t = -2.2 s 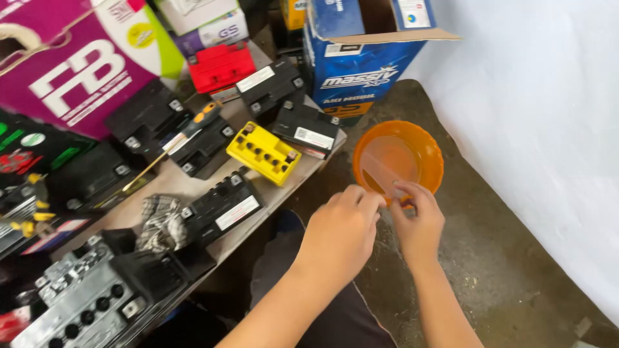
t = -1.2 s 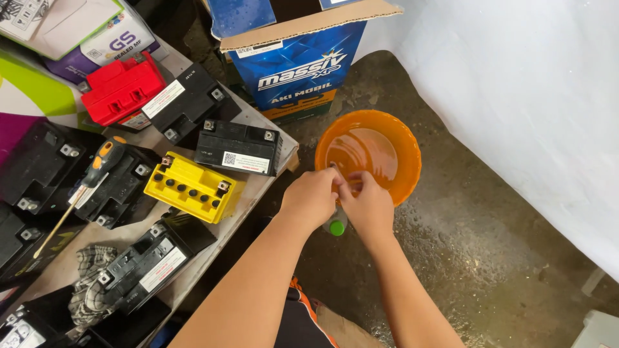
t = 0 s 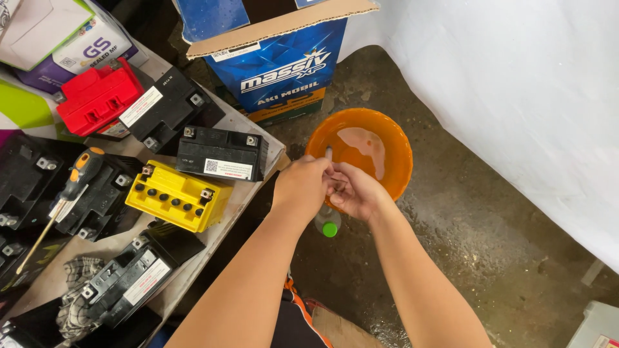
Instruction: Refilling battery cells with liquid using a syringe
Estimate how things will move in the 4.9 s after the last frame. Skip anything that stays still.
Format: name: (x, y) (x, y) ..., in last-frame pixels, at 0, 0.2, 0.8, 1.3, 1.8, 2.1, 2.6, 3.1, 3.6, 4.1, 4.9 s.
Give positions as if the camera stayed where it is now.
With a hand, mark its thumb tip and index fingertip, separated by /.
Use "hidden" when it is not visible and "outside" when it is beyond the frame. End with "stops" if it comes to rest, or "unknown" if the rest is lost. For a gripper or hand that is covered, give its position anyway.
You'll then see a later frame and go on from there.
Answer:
clear plastic syringe: (329, 162) (331, 164) (328, 161) (329, 164) (328, 165) (330, 165) (331, 165) (329, 169) (330, 180) (217, 258) outside
left hand: (323, 184)/(328, 176) (322, 178)/(326, 171) (325, 178)/(332, 175) (324, 178)/(331, 176) (325, 179)/(329, 177) (323, 178)/(330, 178) (323, 185)/(331, 184) (323, 190)/(331, 190) (304, 207)/(312, 193) (223, 280)/(226, 248) outside
right hand: (330, 168)/(324, 175) (331, 163)/(327, 172) (326, 159)/(329, 172) (325, 161)/(328, 172) (324, 162)/(331, 172) (326, 158)/(331, 169) (327, 156)/(327, 165) (327, 155)/(329, 165) (336, 166)/(321, 168) (233, 282)/(211, 256) outside

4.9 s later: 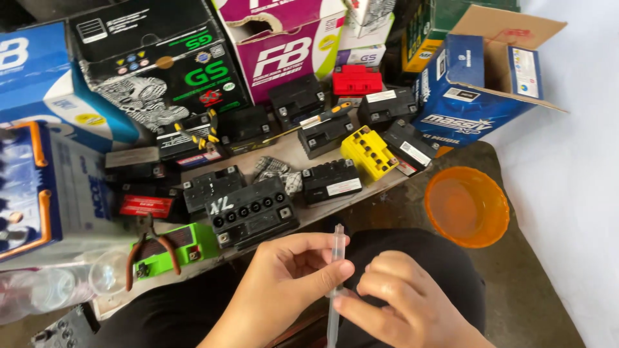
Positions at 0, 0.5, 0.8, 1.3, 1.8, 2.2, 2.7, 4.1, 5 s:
clear plastic syringe: (337, 280) (329, 292) (288, 203) (281, 162) (269, 167) (267, 177) (270, 187) (252, 191) (253, 188)
black battery with white handwritten letters: (251, 214) (251, 214) (251, 214) (266, 209) (265, 210) stops
left hand: (349, 270)/(350, 243) (279, 264)/(290, 235) (230, 236)/(211, 183) (256, 243)/(240, 191) (254, 243)/(237, 189) (257, 245)/(236, 189) (258, 245)/(235, 188) (253, 247)/(235, 191) (250, 254)/(240, 189)
right hand: (343, 297)/(337, 297) (308, 297)/(303, 276) (276, 228)/(263, 193) (270, 181)/(266, 155) (261, 188)/(253, 159) (258, 196)/(250, 174) (260, 200)/(250, 191) (258, 210)/(244, 170) (257, 210)/(246, 166)

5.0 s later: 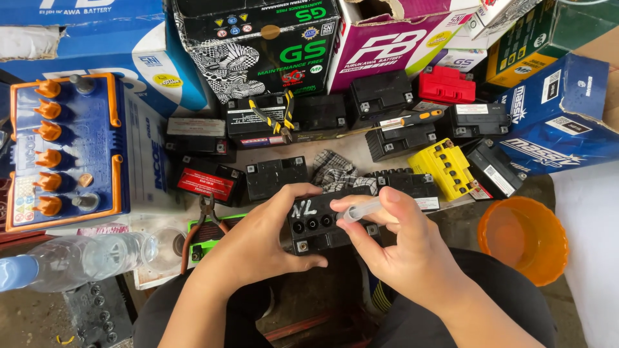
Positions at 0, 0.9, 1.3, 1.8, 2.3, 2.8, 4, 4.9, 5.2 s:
clear plastic syringe: (364, 210) (387, 198) (388, 194) (389, 198) (385, 200) (383, 201) (373, 207) (367, 209) (367, 209)
left hand: (322, 269)/(319, 194) (312, 257)/(313, 179) (317, 259)/(316, 189) stops
right hand: (351, 229)/(378, 190) (363, 221)/(422, 173) (365, 217)/(425, 164) (365, 219)/(425, 178) (365, 219)/(418, 181) (365, 220)/(419, 185) (365, 222)/(402, 196) (365, 222)/(395, 198) (366, 222)/(394, 199)

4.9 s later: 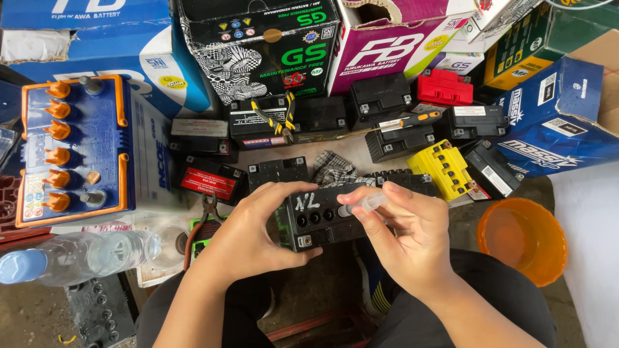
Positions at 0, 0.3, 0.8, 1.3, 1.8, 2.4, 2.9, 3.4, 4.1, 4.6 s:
clear plastic syringe: (365, 204) (364, 204) (364, 204) (364, 204) (363, 204) (361, 208) (359, 207) (360, 208) (383, 183) hidden
left hand: (315, 256)/(316, 189) (314, 256)/(317, 189) (313, 256)/(316, 188) (313, 256)/(316, 188) (314, 256)/(316, 188) (314, 255)/(316, 189) (314, 255)/(315, 189) (314, 255)/(316, 189) (314, 255)/(311, 190) (330, 258)/(319, 195)
right hand: (363, 217)/(391, 192) (364, 217)/(390, 194) (366, 216)/(390, 192) (365, 215)/(385, 191) (359, 211)/(374, 176) (356, 212)/(366, 187) (356, 210)/(360, 188) (361, 211)/(360, 187) (370, 188)/(363, 167) (381, 176)/(367, 172)

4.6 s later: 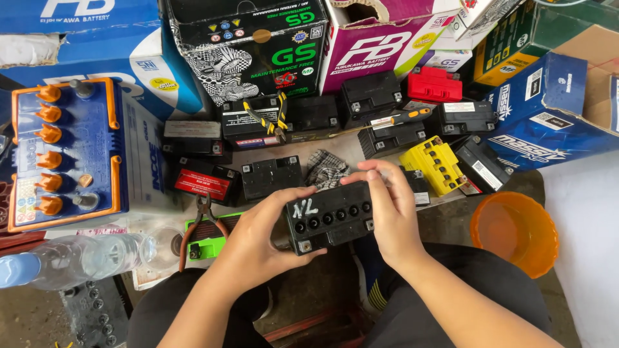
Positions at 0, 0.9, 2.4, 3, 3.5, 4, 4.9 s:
clear plastic water bottle: (77, 260) (77, 260) (77, 260) (77, 260) (77, 260) (41, 286) outside
light blue bottle cap: (15, 270) (15, 270) (15, 270) (15, 270) (15, 270) outside outside
left hand: (323, 255)/(310, 193) (331, 249)/(323, 190) (304, 241)/(274, 168) (128, 210)/(94, 193) (55, 243)/outside (27, 256)/outside outside
right hand: (371, 173)/(358, 169) (381, 170)/(369, 177) (383, 174)/(393, 146) (380, 169)/(387, 153) (389, 156)/(395, 140) (375, 158)/(379, 134) (308, 263)/(255, 280)

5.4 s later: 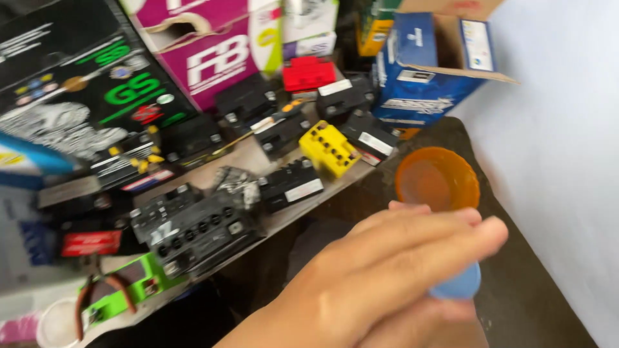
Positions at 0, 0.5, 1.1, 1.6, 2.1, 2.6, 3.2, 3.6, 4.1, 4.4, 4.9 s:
clear plastic water bottle: (343, 278) (444, 207) (433, 216) (410, 220) (398, 226) (392, 229) stops
light blue bottle cap: (456, 282) (473, 189) (468, 162) (448, 167) (439, 179) (438, 181) (435, 182) stops
left hand: (462, 319)/(495, 222) (498, 193)/(504, 169) (471, 171)/(473, 150) (449, 178)/(453, 154) (438, 186)/(442, 172) (438, 188)/(440, 175) (435, 188)/(438, 175) stops

